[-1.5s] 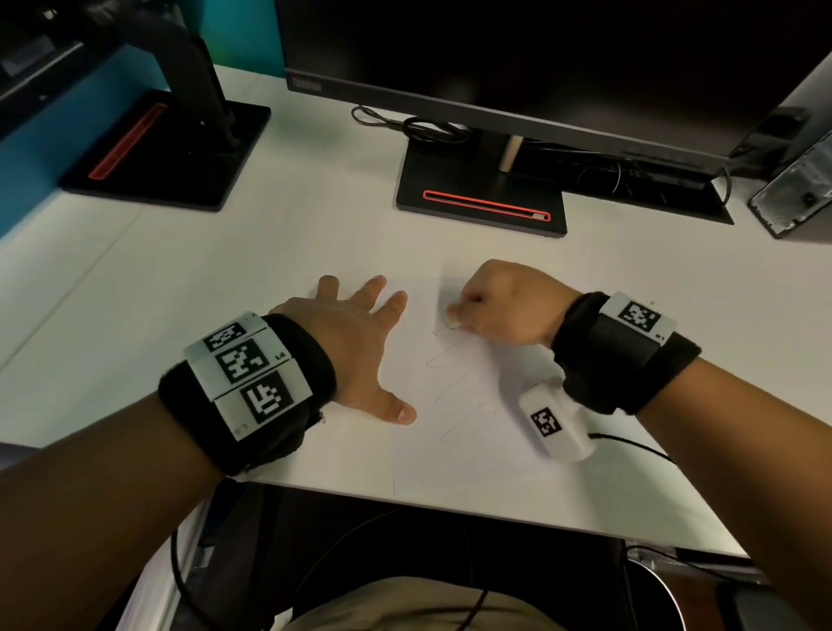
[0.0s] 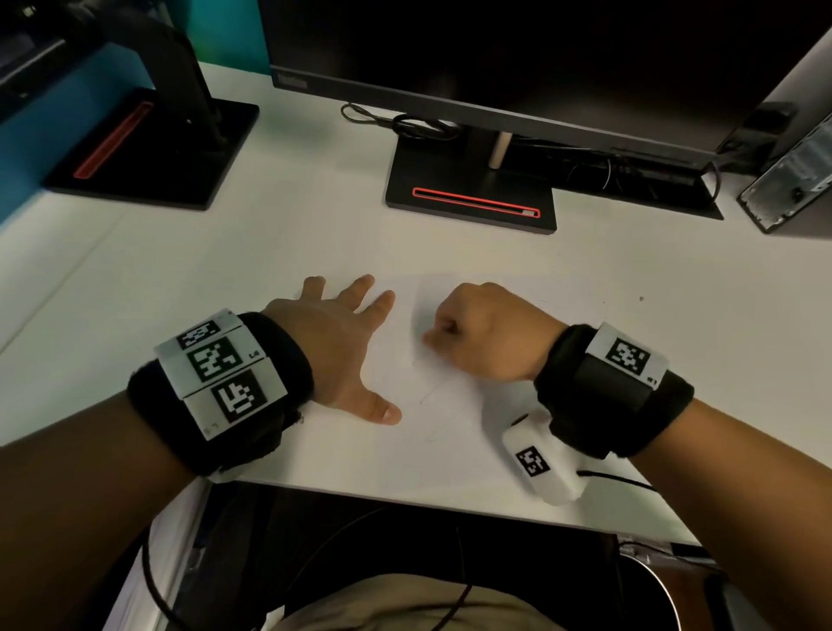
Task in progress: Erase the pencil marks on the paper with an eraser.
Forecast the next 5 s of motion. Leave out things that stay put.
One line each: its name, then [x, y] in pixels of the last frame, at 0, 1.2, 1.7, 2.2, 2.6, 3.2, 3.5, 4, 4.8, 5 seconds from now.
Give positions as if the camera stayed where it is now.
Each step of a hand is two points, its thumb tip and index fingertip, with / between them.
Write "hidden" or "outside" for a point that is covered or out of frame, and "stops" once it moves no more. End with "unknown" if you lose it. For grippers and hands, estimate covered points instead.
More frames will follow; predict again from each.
small white eraser: hidden hidden hidden [428, 364] hidden hidden hidden [478, 343] [467, 359] [461, 367]
left hand: [396, 420]/[388, 294] [398, 418]/[389, 295] [398, 420]/[389, 295] [398, 422]/[387, 295] [399, 420]/[387, 295] [398, 421]/[388, 295] [398, 421]/[388, 295] [404, 417]/[390, 292] [424, 467]/[446, 320] [424, 466]/[446, 319]
right hand: [433, 328]/[473, 349] [418, 340]/[458, 364] [420, 331]/[461, 354] [430, 347]/[472, 368] [432, 353]/[470, 376] [445, 326]/[485, 346] [444, 335]/[484, 354] [478, 320]/[510, 345] [459, 358]/[489, 377] [455, 367]/[490, 387]

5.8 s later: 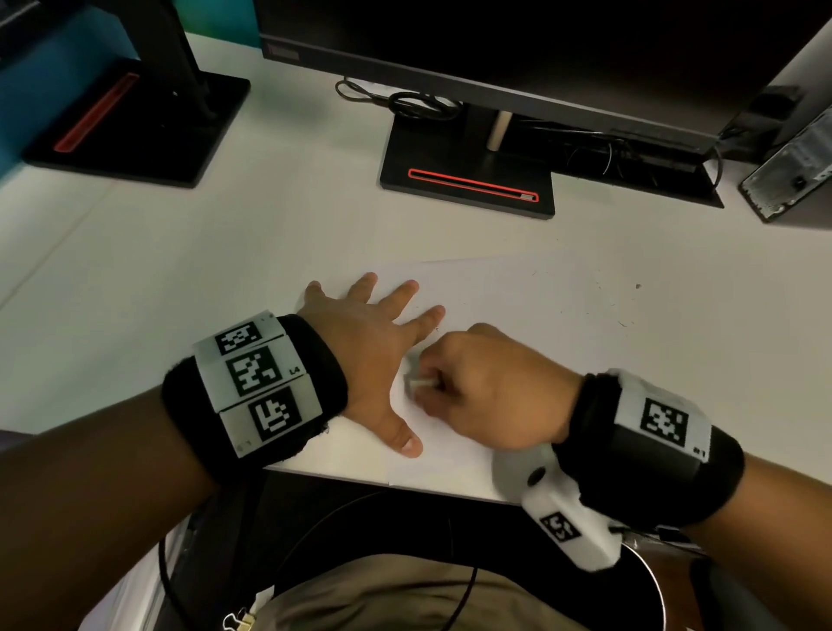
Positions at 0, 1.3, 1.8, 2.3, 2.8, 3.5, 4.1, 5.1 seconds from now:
left hand: [417, 450]/[439, 305] [428, 451]/[440, 305] [429, 451]/[439, 305] [432, 451]/[439, 304] [430, 459]/[438, 302] [431, 460]/[439, 303] [433, 457]/[438, 303] [437, 456]/[435, 303]
right hand: [422, 380]/[458, 400] [444, 375]/[479, 399] [480, 360]/[516, 386] [455, 405]/[496, 432] [464, 380]/[503, 412] [439, 407]/[480, 440] [468, 403]/[508, 434] [489, 389]/[536, 421]

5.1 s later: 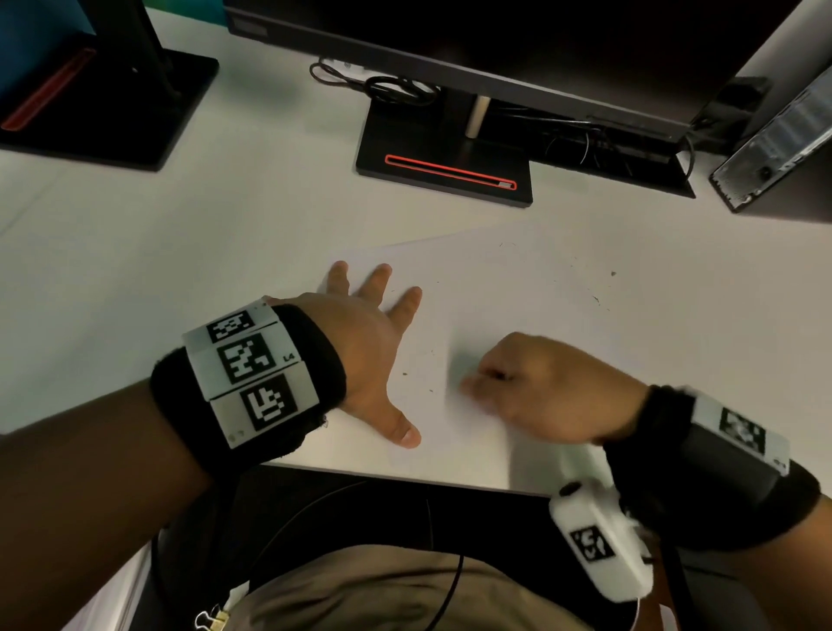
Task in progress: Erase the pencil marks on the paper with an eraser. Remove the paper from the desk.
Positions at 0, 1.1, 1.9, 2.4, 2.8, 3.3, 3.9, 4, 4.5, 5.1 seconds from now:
white sheet of paper: [468, 341] [467, 339] [467, 339] [462, 338] [460, 309] [503, 209] [532, 137] [540, 127] [253, 202] [173, 240]
small white eraser: hidden hidden hidden hidden hidden [659, 145] [687, 145] [725, 108] [288, 159] [179, 238]
left hand: [415, 444]/[412, 290] [417, 444]/[412, 290] [418, 442]/[414, 289] [394, 318]/[393, 251] [383, 273]/[379, 240] [435, 120]/[446, 111] [438, 38]/outside [437, 22]/outside [115, 177]/[106, 152] [53, 262]/outside
right hand: [466, 376]/[513, 407] [459, 360]/[505, 391] [468, 350]/[512, 377] [570, 310]/[579, 340] [576, 297]/[582, 327] [662, 137]/[638, 154] [703, 128]/[686, 136] [724, 103]/[705, 115] [282, 148]/[322, 189] [178, 193]/[200, 196]

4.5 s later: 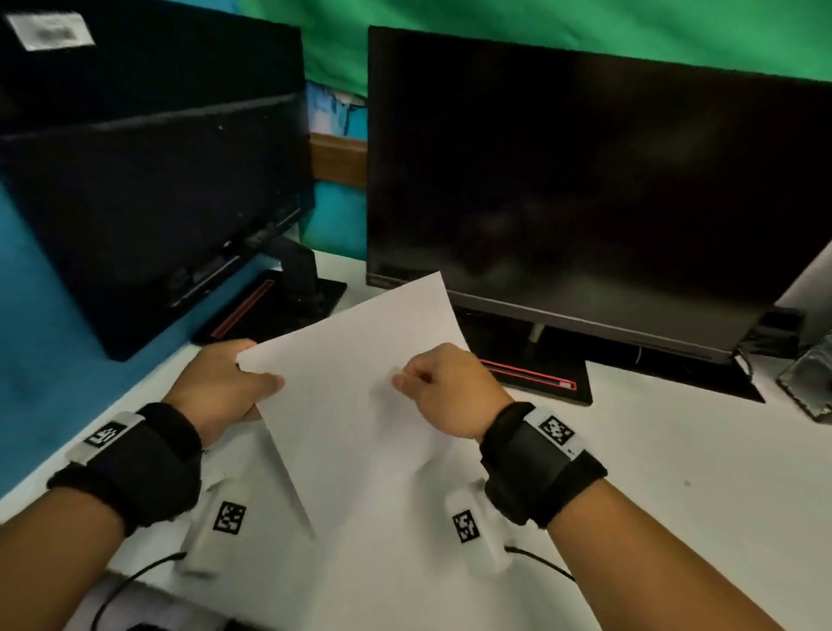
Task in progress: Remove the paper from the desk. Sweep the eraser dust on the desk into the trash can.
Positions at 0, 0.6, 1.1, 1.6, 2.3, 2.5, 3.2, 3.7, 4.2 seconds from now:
white sheet of paper: [364, 397] [306, 415] stops
small white eraser: [398, 375] [305, 420] stops
dark eraser dust crumbs: [542, 512] [542, 512] [542, 512] [590, 513] [629, 513] [637, 513] [637, 513] hidden hidden
left hand: [282, 382]/[282, 365] [230, 442]/[197, 384] unknown
right hand: [398, 373]/[423, 404] [322, 398]/[333, 397] unknown

